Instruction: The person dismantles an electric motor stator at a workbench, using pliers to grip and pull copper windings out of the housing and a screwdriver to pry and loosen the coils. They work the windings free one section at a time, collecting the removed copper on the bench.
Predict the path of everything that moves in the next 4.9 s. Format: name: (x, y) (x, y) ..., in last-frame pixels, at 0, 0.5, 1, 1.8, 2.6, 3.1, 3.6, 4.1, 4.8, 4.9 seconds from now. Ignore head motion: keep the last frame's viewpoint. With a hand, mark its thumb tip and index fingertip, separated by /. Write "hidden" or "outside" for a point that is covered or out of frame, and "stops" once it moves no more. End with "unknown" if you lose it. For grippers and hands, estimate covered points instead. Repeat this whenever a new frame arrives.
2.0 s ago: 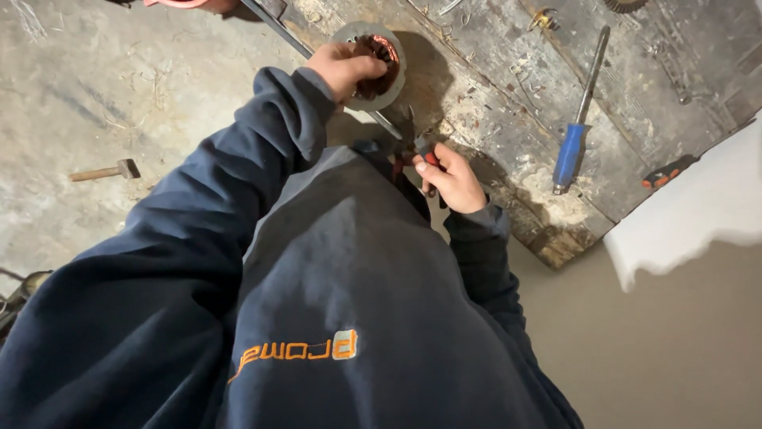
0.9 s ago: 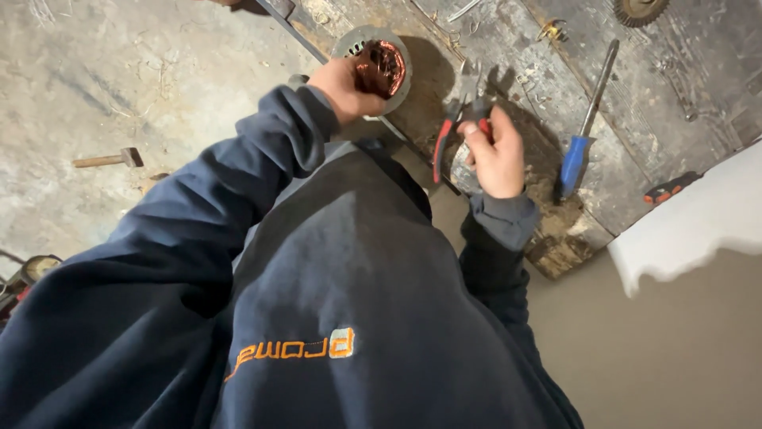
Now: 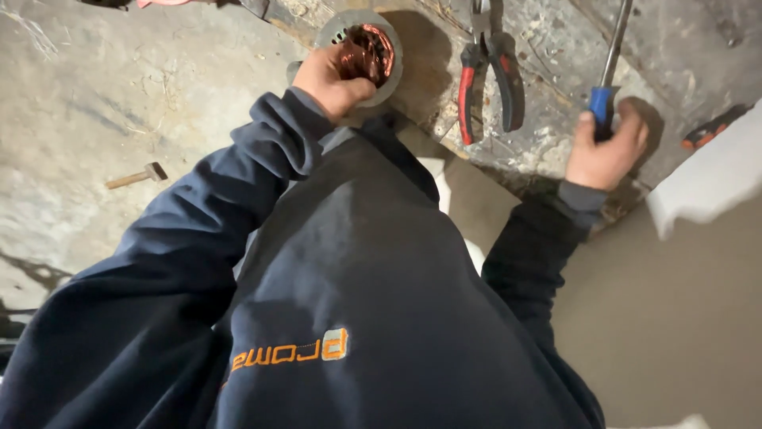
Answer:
grey motor stator with copper windings: (362, 57) (369, 59) (374, 68) (375, 68) (375, 70) (370, 67) (343, 85) (366, 71) (373, 72) (373, 73)
blue-handled screwdriver: (605, 86) (470, 187) (428, 184) (425, 180) (411, 155) (419, 120) (363, 105) (320, 92) hidden hidden
left hand: (370, 87)/(372, 67) (341, 99)/outside (354, 119)/(372, 22) (354, 120)/(375, 26) (353, 125)/(369, 18) (355, 115)/outside (355, 116)/outside (358, 94)/(361, 14) (348, 110)/(366, 70) (347, 113)/(365, 77)
right hand: (591, 118)/(627, 100) (472, 213)/(478, 193) (423, 215)/(437, 192) (424, 204)/(436, 184) (407, 179)/(423, 153) (440, 148)/(450, 119) unknown

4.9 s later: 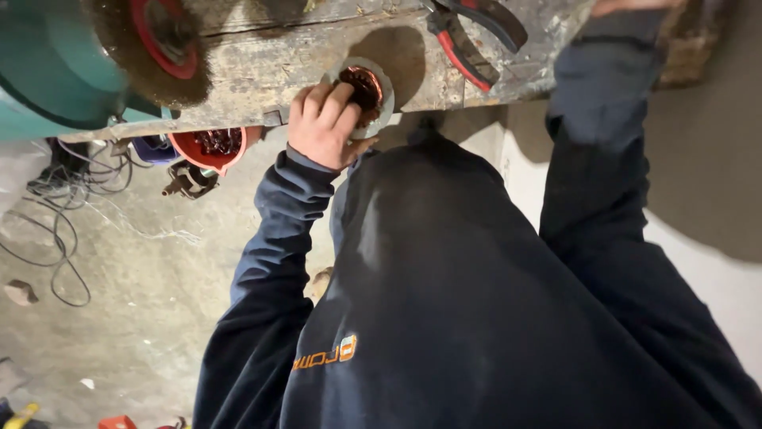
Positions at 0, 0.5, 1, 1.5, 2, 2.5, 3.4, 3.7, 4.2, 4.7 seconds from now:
grey motor stator with copper windings: (362, 95) (348, 99) (350, 95) (353, 110) (355, 110) (349, 99) (350, 115) stops
red and black pliers: (469, 31) (469, 31) (448, 11) (435, 111) (403, 114) (402, 116) (387, 115) (392, 134) (383, 128) (411, 141)
left hand: (370, 140)/(357, 104) (359, 145)/(344, 110) (371, 130)/(354, 100) (365, 82)/(355, 64) (349, 66)/(344, 68) (335, 82)/(346, 57) (347, 94)/(356, 73) (346, 83)/(356, 70) (337, 84)/(363, 76) (353, 95)/(361, 81)
right hand: (559, 51)/(555, 45) outside (457, 38)/(477, 0) (445, 143)/(442, 106) (425, 128)/(419, 84) (430, 129)/(427, 103) (410, 127)/(401, 89) (406, 163)/(393, 148) (407, 167)/(387, 141) (441, 174)/(405, 155)

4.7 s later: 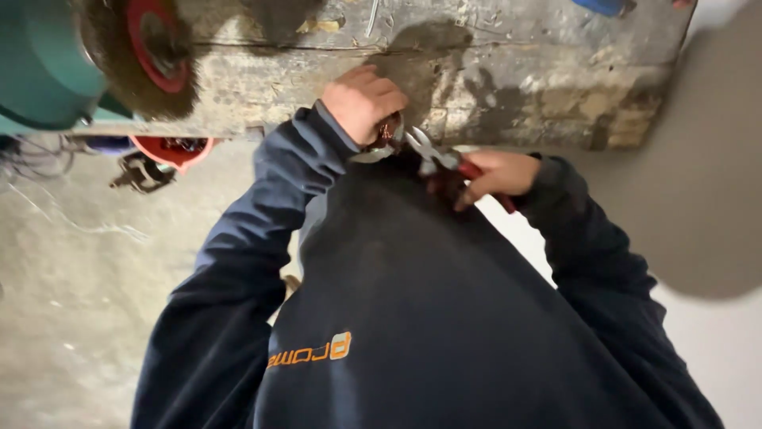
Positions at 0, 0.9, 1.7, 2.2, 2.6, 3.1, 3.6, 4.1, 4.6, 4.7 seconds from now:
grey motor stator with copper windings: (383, 133) (366, 105) (386, 99) (389, 115) (394, 125) (387, 126) (390, 133) (387, 130) (381, 124) (387, 127)
red and black pliers: (450, 164) (457, 94) (404, 35) (411, 50) (439, 102) (423, 101) (433, 109) (423, 100) (420, 94) (415, 82)
bundle of copper wire: hidden (315, 84) (343, 95) (335, 98) (359, 88) (350, 83) (368, 86) (354, 91) (351, 80) (366, 85)
left hand: (387, 113)/(399, 101) (302, 46)/(343, 66) (335, 59)/(370, 48) (333, 63)/(380, 56) (362, 52)/(390, 60) (361, 50)/(386, 64) (370, 52)/(394, 63) (353, 56)/(381, 62) (356, 46)/(378, 60) (371, 54)/(387, 66)
right hand: (462, 200)/(428, 178) (463, 130)/(439, 95) (427, 37)/(385, 7) (438, 58)/(411, 31) (467, 118)/(437, 121) (435, 97)/(417, 55) (454, 122)/(434, 107) (438, 103)/(420, 68) (438, 104)/(418, 70) (434, 89)/(415, 56)

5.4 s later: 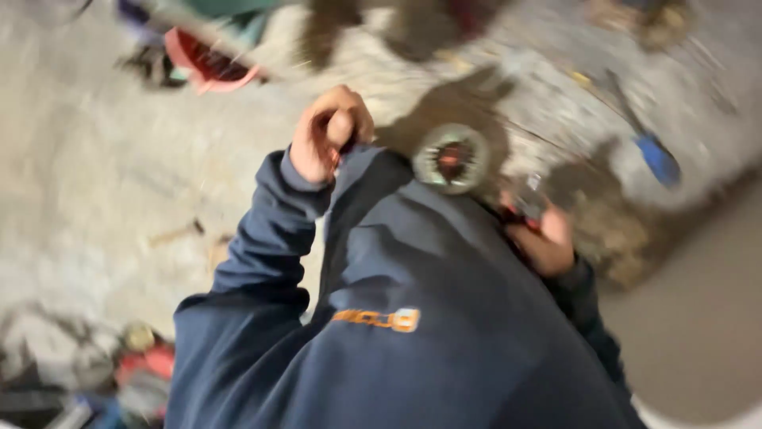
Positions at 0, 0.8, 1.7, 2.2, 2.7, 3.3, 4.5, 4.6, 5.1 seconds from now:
grey motor stator with copper windings: (451, 160) (451, 160) (387, 117) (387, 116) (407, 127) (404, 130) (397, 143) stops
red and black pliers: (529, 209) (466, 213) (465, 228) (491, 230) (487, 219) (438, 182) (432, 179) (431, 180) (425, 186)
left hand: (344, 122)/(357, 125) (174, 78)/(149, 72) (351, 147)/(377, 103) (392, 137)/(398, 126) (433, 113)/(458, 83) (409, 151)/(417, 128) (400, 169)/(416, 105) (400, 169)/(413, 102) (404, 164)/(417, 96)
right hand: (512, 223)/(508, 195) (452, 237)/(452, 206) (443, 255)/(452, 210) (470, 249)/(474, 223) (466, 236)/(474, 210) (441, 206)/(468, 171) (443, 199)/(439, 182) (442, 193)/(450, 171) (433, 208)/(439, 203)

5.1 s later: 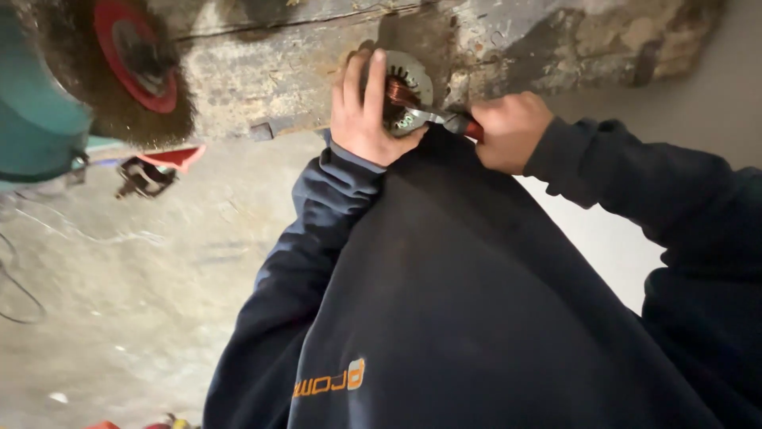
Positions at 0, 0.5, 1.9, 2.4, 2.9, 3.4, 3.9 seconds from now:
grey motor stator with copper windings: (401, 92) (401, 101) (401, 114) (399, 86) (426, 68) (463, 30) (475, 31)
red and black pliers: (458, 123) (458, 140) (439, 158) (511, 134) (535, 58) outside (599, 32)
left hand: (419, 123)/(375, 51) (408, 138)/(394, 67) (396, 150)/(410, 72) (386, 142)/(375, 102) (475, 85)/(434, 87) (486, 48)/(469, 42) (490, 78)/(468, 53)
right hand: (483, 139)/(485, 128) (475, 159)/(479, 147) (453, 188)/(435, 167) (502, 165)/(511, 141) (519, 87)/(518, 63) (598, 53)/(545, 17) (578, 88)/(573, 65)

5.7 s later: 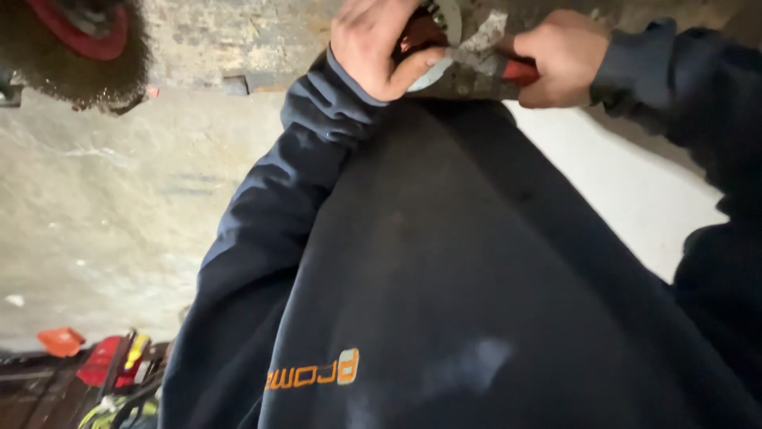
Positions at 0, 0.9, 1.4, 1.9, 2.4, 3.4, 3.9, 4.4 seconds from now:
grey motor stator with copper windings: (426, 40) (421, 27) (425, 26) (424, 15) (435, 26) (459, 50) (427, 12) outside
red and black pliers: (498, 66) (436, 121) (440, 105) (432, 74) (431, 76) (438, 136) (433, 55) (419, 73)
left hand: (434, 47)/outside (433, 51)/outside (434, 39)/outside outside unknown
right hand: (520, 93)/(507, 63) (443, 152)/(440, 117) (456, 140)/(445, 125) (434, 130)/(441, 68) (440, 111)/(460, 89) (452, 176)/(427, 165) (439, 95)/(465, 26) (410, 91)/(413, 78)

